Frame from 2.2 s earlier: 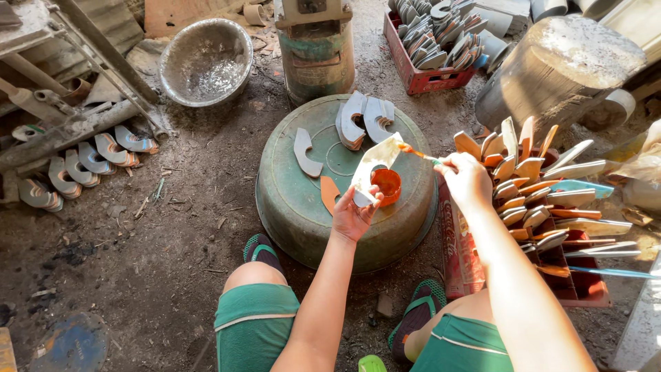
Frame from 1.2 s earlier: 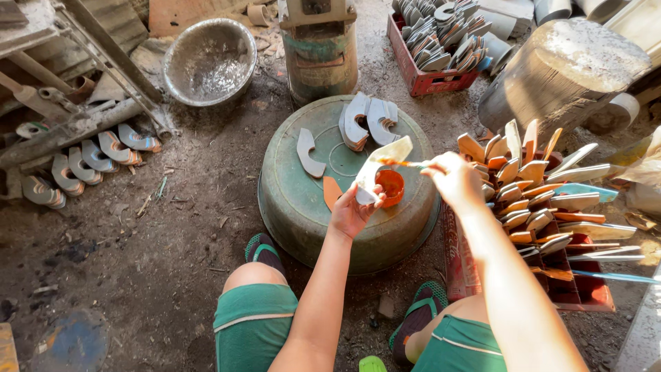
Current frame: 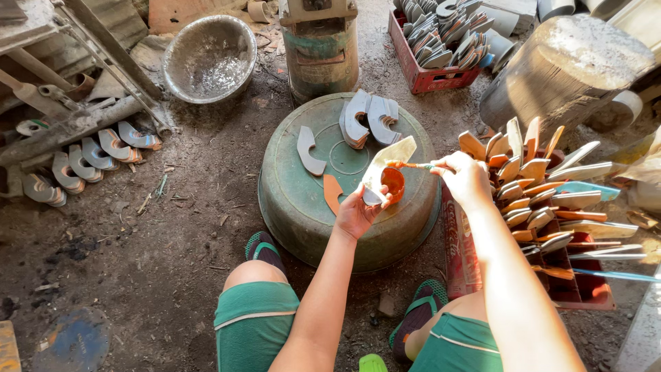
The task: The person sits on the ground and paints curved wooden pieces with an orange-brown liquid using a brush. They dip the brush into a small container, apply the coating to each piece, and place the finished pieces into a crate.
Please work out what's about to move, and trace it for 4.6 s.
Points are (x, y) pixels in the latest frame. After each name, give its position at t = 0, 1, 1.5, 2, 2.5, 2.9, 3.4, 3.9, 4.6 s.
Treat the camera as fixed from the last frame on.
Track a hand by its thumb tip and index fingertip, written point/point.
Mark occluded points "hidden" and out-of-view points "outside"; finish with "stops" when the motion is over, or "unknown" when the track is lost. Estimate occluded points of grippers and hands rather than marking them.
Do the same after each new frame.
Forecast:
grey curved wooden pieces: (380, 166) (385, 164) (403, 141) (422, 175) (433, 192) (417, 175) (407, 191) (404, 238) (361, 173)
orange-stained toothbrush: (415, 165) (439, 144) (436, 135) (450, 144) (443, 143) (438, 149) (442, 160) (432, 200) (407, 184)
left hand: (360, 184)/(377, 178) (369, 187)/(382, 178) (417, 197)/(399, 168) (395, 172)/(409, 135) (404, 183)/(423, 162) (385, 183)/(394, 154) (394, 214)/(401, 183) (382, 258)/(405, 234) (337, 198)/(341, 191)
right hand: (433, 169)/(437, 161) (443, 159)/(446, 155) (411, 160)/(407, 155) (436, 173)/(425, 178) (432, 171)/(420, 179) (431, 166)/(421, 172) (437, 201)/(427, 192) (441, 239)/(420, 223) (426, 181)/(427, 183)

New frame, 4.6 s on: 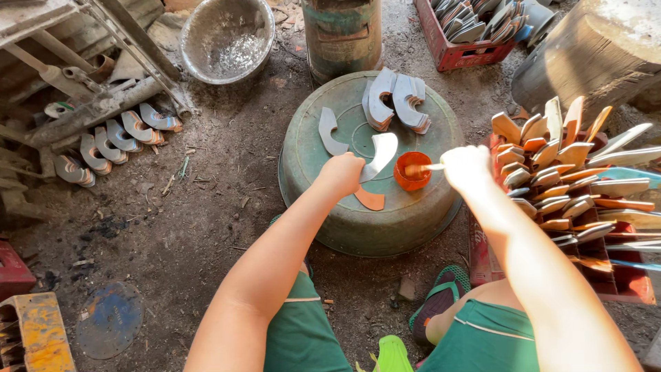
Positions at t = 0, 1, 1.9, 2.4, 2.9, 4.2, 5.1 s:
grey curved wooden pieces: (380, 156) (399, 145) (410, 141) (410, 147) (408, 156) (410, 149) (368, 155)
orange-stained toothbrush: (428, 167) (444, 162) (439, 157) (450, 150) (437, 160) (436, 148) (419, 169)
left hand: (354, 181)/(358, 174) (377, 163)/(377, 161) (386, 156)/(388, 154) (374, 163)/(385, 156) (370, 168)/(384, 162) (372, 163)/(382, 158) (362, 166)/(375, 154)
right hand: (448, 165)/(449, 167) (463, 183)/(456, 180) (448, 168)/(451, 162) (457, 164)/(459, 155) (456, 164)/(456, 155) (451, 161)/(452, 151) (432, 162)/(434, 161)

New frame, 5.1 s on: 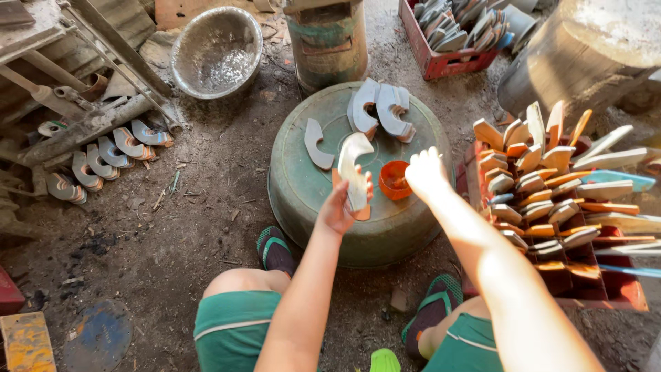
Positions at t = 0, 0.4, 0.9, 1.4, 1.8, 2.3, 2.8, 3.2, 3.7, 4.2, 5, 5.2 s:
grey curved wooden pieces: (352, 168) (355, 177) (370, 177) (385, 178) (386, 176) (385, 172) (382, 171) (381, 173) (381, 176) (375, 172) (370, 147) (386, 148)
orange-stained toothbrush: (405, 180) (425, 166) (426, 177) (420, 171) (418, 163) (430, 172) (424, 166) (413, 165) (417, 168) (436, 161) (391, 182) (406, 180)
left hand: (347, 181)/(360, 167) (347, 190)/(363, 178) (363, 191)/(378, 178) (379, 189)/(394, 179) (379, 188)/(395, 178) (379, 188)/(395, 176) (375, 185)/(390, 175) (374, 184)/(390, 174) (372, 186)/(388, 178) (364, 183)/(382, 171) (369, 162)/(372, 154) (387, 169)/(387, 143)
right hand: (418, 172)/(420, 172) (440, 172)/(441, 171) (437, 189)/(438, 181) (430, 180)/(434, 172) (428, 176)/(432, 167) (439, 180)/(437, 182) (431, 180)/(433, 172) (430, 175)/(431, 165) (428, 176)/(429, 166) (446, 174)/(447, 163) (396, 175)/(402, 176) (405, 164)/(414, 163)

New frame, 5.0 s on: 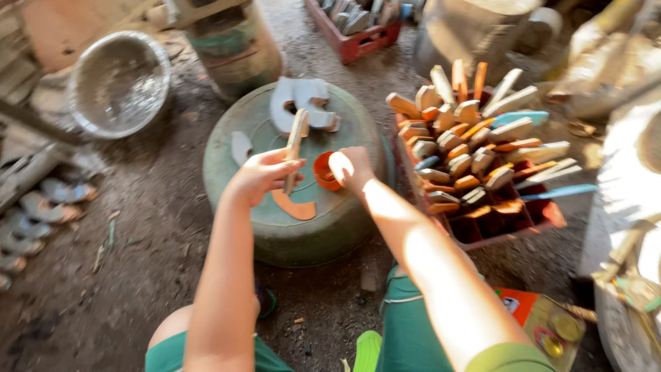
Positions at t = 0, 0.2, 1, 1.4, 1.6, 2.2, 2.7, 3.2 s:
grey curved wooden pieces: (294, 148) (307, 145) (449, 246) (445, 241) (448, 238) stops
orange-stained toothbrush: (330, 177) (341, 172) (352, 171) stops
left hand: (296, 163)/(300, 154) (311, 166)/(309, 141) (446, 261)/(433, 254) (442, 253)/(426, 252) (445, 247)/(433, 250) (443, 244)/(421, 240) (438, 219)/(416, 239) (434, 233)/(429, 221)
right hand: (334, 169)/(340, 168) (337, 157)/(346, 153) (493, 264)/(497, 253) (463, 249)/(464, 239) (460, 246)/(460, 239) (432, 252)/(420, 257) (436, 243)/(423, 246) (438, 237)/(417, 242)

